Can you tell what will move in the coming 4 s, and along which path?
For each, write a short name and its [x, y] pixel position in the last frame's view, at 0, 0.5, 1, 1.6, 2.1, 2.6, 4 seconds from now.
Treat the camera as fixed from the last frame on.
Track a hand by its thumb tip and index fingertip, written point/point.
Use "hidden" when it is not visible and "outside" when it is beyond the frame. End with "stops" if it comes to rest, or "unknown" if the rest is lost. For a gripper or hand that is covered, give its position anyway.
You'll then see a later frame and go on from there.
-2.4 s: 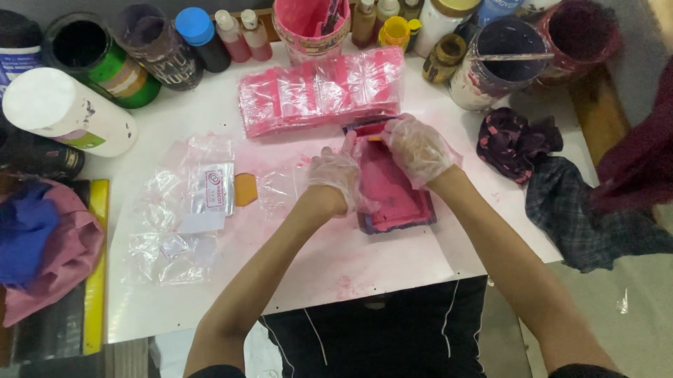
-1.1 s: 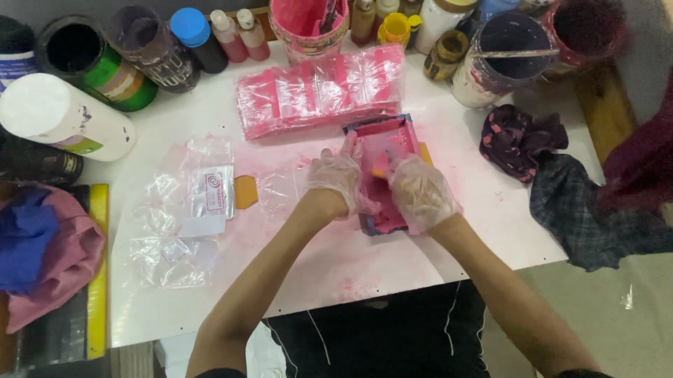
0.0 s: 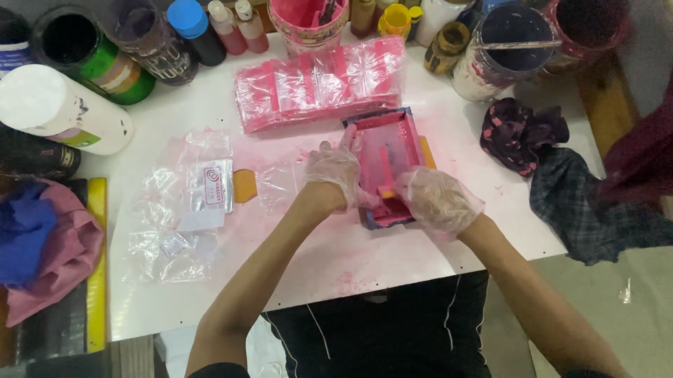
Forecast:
small screen-printing frame with pink ink: [388, 168] [390, 167] [390, 168] [390, 168] [393, 168] [391, 169] [366, 177]
small orange squeegee with pink ink: [389, 194] [393, 186] [381, 148] [399, 143] [347, 127] stops
left hand: [382, 208]/[361, 135] [386, 209]/[360, 136] [376, 212]/[363, 138] [382, 210]/[359, 136] [380, 210]/[358, 135] [365, 188]/[351, 141] [335, 139]/[327, 145]
right hand: [401, 194]/[401, 185] [398, 177]/[393, 169] [372, 141]/[368, 136] [388, 147]/[383, 141] [412, 118]/[419, 110] [412, 163]/[419, 157] [392, 172]/[397, 165]

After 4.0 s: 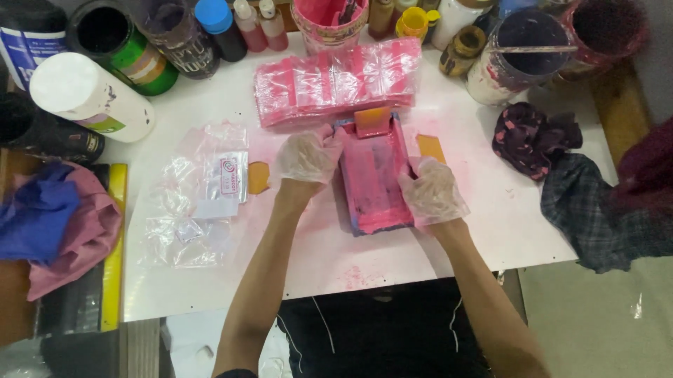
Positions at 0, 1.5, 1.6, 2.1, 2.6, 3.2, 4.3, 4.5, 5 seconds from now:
small screen-printing frame with pink ink: [375, 174] [361, 172] [362, 171] [361, 172] [359, 172] stops
small orange squeegee with pink ink: [372, 122] [372, 122] [372, 122] [352, 123] [348, 123] [351, 138] [347, 128] [349, 145] [354, 212]
left hand: [347, 135]/[339, 142] [335, 140]/[325, 148] [336, 136]/[325, 145] [330, 142]/[321, 142] [340, 194]/[325, 128] [336, 190]/[331, 135] [333, 206]/[327, 134] [331, 202]/[325, 134] [338, 205]/[325, 134]
right hand: [402, 170]/[406, 164] [381, 162]/[391, 160] [384, 163]/[396, 158] [377, 132]/[365, 114] [373, 124]/[360, 111] [373, 151]/[372, 141] [367, 130]/[371, 116] [371, 158]/[372, 142] [382, 214]/[373, 196]

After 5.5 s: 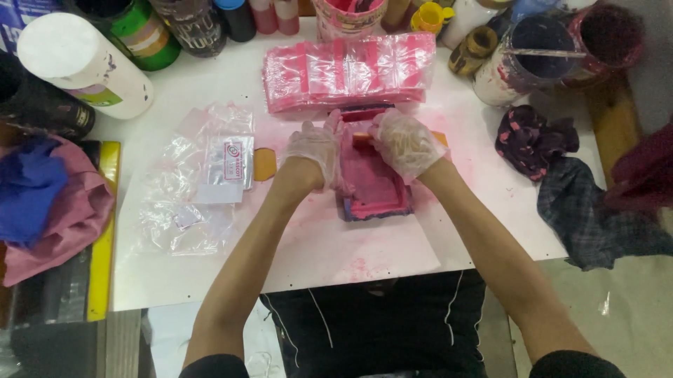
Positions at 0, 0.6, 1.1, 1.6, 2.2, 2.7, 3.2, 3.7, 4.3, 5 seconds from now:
small orange squeegee with pink ink: [363, 138] [375, 193] [360, 123] [371, 201] [362, 138] [373, 198] [360, 132] [377, 197] [366, 152] [361, 126]
left hand: [351, 195]/[347, 118] [355, 198]/[340, 109] [353, 201]/[341, 111] [356, 197]/[338, 110] [354, 199]/[340, 109] [352, 200]/[338, 111] [347, 195]/[338, 110] [348, 191]/[338, 110] [339, 169]/[337, 126] [341, 165]/[339, 138]
right hand: [364, 142]/[359, 128] [384, 197]/[379, 186] [363, 143]/[359, 130] [386, 211]/[375, 187] [367, 155]/[366, 145] [385, 200]/[380, 187] [366, 146]/[363, 136] [387, 202]/[383, 188] [380, 162]/[376, 155] [363, 142]/[364, 136]

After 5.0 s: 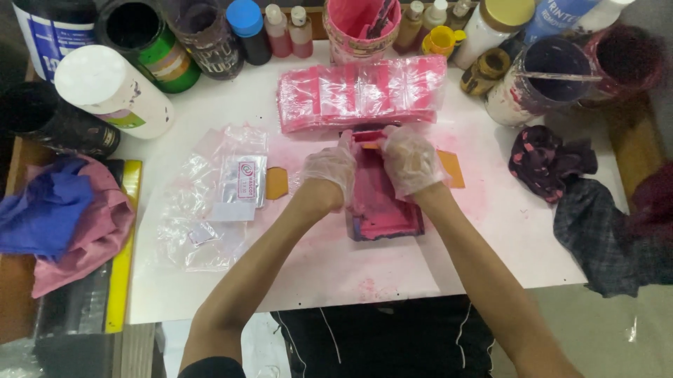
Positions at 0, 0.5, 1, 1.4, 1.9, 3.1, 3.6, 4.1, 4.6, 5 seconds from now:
small orange squeegee with pink ink: [371, 145] [379, 213] [368, 143] [373, 198] [368, 156] [363, 141] [376, 225] [379, 141] [385, 140] [385, 140]
left hand: [349, 188]/[348, 160] [369, 219]/[351, 135] [366, 213]/[352, 132] [368, 217]/[348, 130] [369, 219]/[351, 131] [360, 220]/[351, 140] [368, 223]/[356, 145] [369, 229]/[357, 145] [345, 192]/[328, 150] [320, 169]/[314, 165]
right hand: [372, 161]/[373, 155] [382, 218]/[386, 201] [373, 168]/[370, 154] [386, 202]/[378, 192] [370, 170]/[364, 157] [355, 158]/[354, 139] [387, 228]/[384, 215] [385, 145]/[383, 132] [455, 149]/[453, 147] [429, 156]/[429, 152]

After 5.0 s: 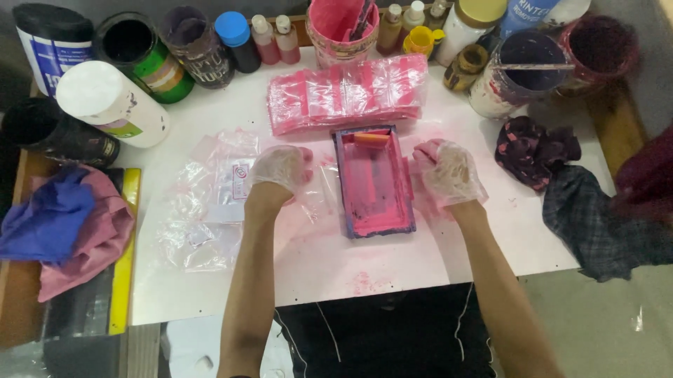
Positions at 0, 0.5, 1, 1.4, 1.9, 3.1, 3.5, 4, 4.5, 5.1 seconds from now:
small screen-printing frame with pink ink: [373, 181] [373, 181] [373, 181] [373, 181] [373, 181] [302, 153] [311, 155] [352, 178] [372, 167] [399, 154]
small orange squeegee with pink ink: [370, 140] [370, 140] [370, 140] [370, 140] [370, 140] [370, 140] [370, 140] [370, 140] [364, 111] [416, 94]
clear plastic pouch strip: [328, 185] [326, 187] [329, 185] [413, 174] stops
left hand: [310, 171]/[304, 167] [301, 171]/[303, 178] [300, 174]/[303, 177] [315, 148]/[303, 154] [355, 152]/[338, 151] [271, 132]/[263, 133] [279, 134]/[271, 137] [314, 150]/[307, 147] [330, 142]/[325, 139] [345, 139]/[345, 136]
right hand: [413, 152]/[414, 149] [408, 154]/[411, 145] [416, 158]/[415, 157] [429, 127]/[426, 122] [438, 120]/[420, 109] [493, 128]/[459, 111] [515, 134]/[486, 111] [362, 140]/[364, 121] [379, 107]/[382, 121] [429, 91]/[437, 104]

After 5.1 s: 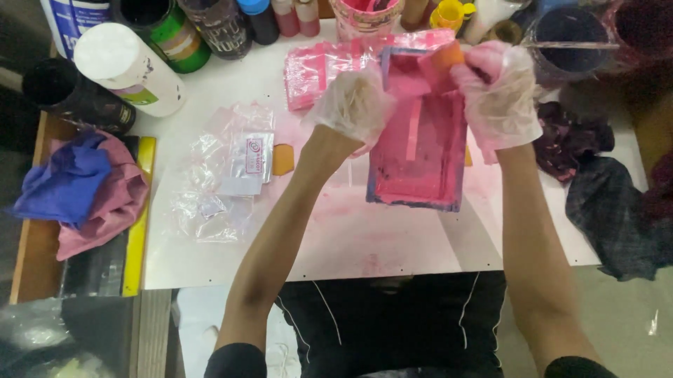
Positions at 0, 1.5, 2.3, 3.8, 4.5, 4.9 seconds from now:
small screen-printing frame with pink ink: [419, 131] [357, 159] stops
small orange squeegee with pink ink: [442, 66] [361, 114] [358, 110] [349, 138] [354, 127] [357, 168]
left hand: [363, 112]/[362, 109] [335, 138]/[325, 142] [344, 147]/[335, 145] [334, 162]/[330, 154] stops
right hand: [457, 61]/[464, 77] [365, 116]/[372, 108] [362, 113]/[366, 106] [355, 155]/[355, 148] [358, 159]/[352, 147] [354, 182]/[363, 174]

